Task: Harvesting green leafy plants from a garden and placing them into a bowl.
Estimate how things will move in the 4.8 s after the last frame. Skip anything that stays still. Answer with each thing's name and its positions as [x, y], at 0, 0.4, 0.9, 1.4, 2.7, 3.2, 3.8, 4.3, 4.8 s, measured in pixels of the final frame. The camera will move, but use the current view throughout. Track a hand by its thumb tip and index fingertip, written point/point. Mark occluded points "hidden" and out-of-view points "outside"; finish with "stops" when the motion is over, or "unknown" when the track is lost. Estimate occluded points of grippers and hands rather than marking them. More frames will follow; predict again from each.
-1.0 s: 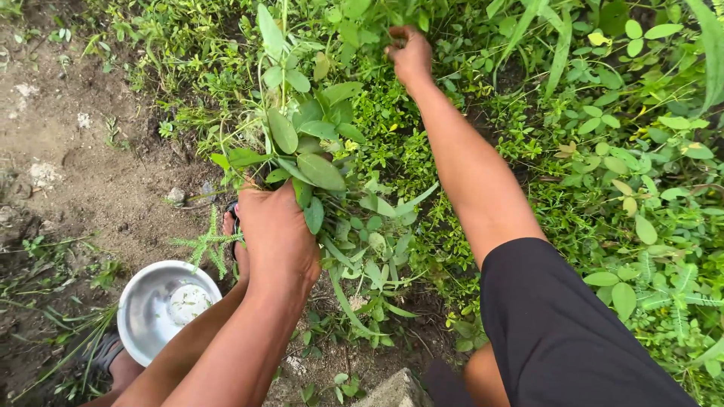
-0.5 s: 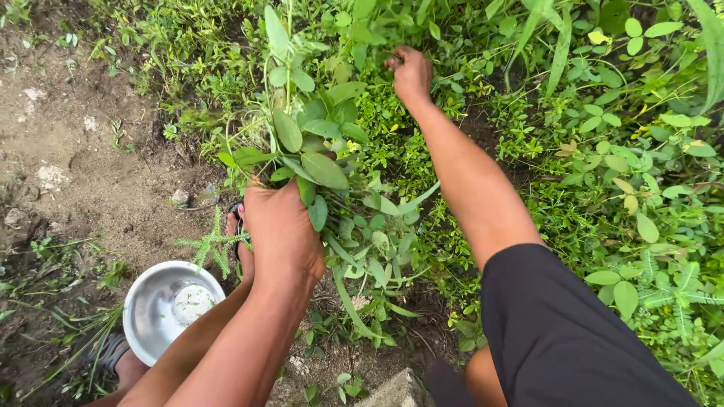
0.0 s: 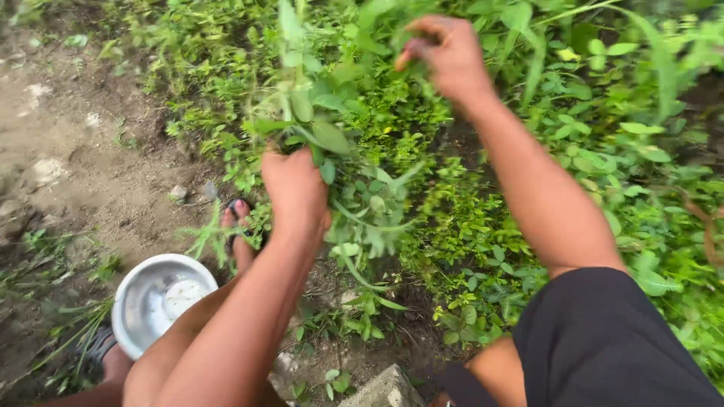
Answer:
bunch of green leafy stems: [317, 136] [305, 137] [294, 140] [285, 130] [295, 121] [300, 126] [300, 134] [287, 138] [289, 134]
green leafy sprig: [379, 25] [321, 122] hidden hidden hidden hidden hidden hidden hidden
green leafy sprig: hidden hidden hidden [361, 17] [371, 27] [371, 24] [363, 19] [351, 29] [360, 20]
left hand: [318, 143]/[314, 133] [319, 150]/[297, 122] [298, 145]/[284, 129] [294, 134]/[290, 123] [303, 121]/[299, 109] [305, 129]/[301, 116] [310, 136]/[304, 120] [298, 141]/[293, 127] [300, 138]/[297, 125]
right hand: [407, 37]/[401, 41] [328, 134]/[307, 125] [339, 112]/[330, 106] [372, 48]/[373, 29] [386, 50]/[381, 43] [401, 51]/[390, 37] [369, 45]/[377, 29] [358, 76]/[362, 63] [364, 50]/[359, 38]

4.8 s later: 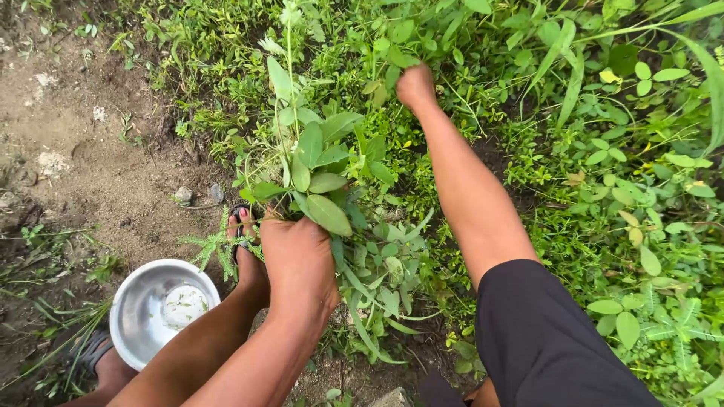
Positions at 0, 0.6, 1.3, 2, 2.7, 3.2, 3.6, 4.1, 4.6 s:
bunch of green leafy stems: [320, 190] [323, 183] [319, 174] [322, 175] [328, 177] [327, 171] [336, 169] [333, 171] [425, 194]
green leafy sprig: [398, 45] [408, 52] [411, 52] [413, 51] [411, 49] [412, 52] [415, 59] [421, 81] [483, 184]
left hand: [332, 196]/[330, 180] [334, 188]/[334, 174] [335, 176]/[334, 161] [339, 178]/[338, 164] [341, 179]/[342, 164] [342, 171]/[339, 155] [348, 167]/[345, 151] [328, 174]/[323, 154] [432, 197]/[430, 174]
right hand: [399, 76]/[395, 63] [393, 67]/[397, 63] [394, 70]/[402, 64] [411, 65]/[408, 65] [395, 84]/[394, 81] [384, 80]/[384, 88] [391, 85]/[393, 87] [446, 90]/[448, 87] [460, 214]/[450, 187]

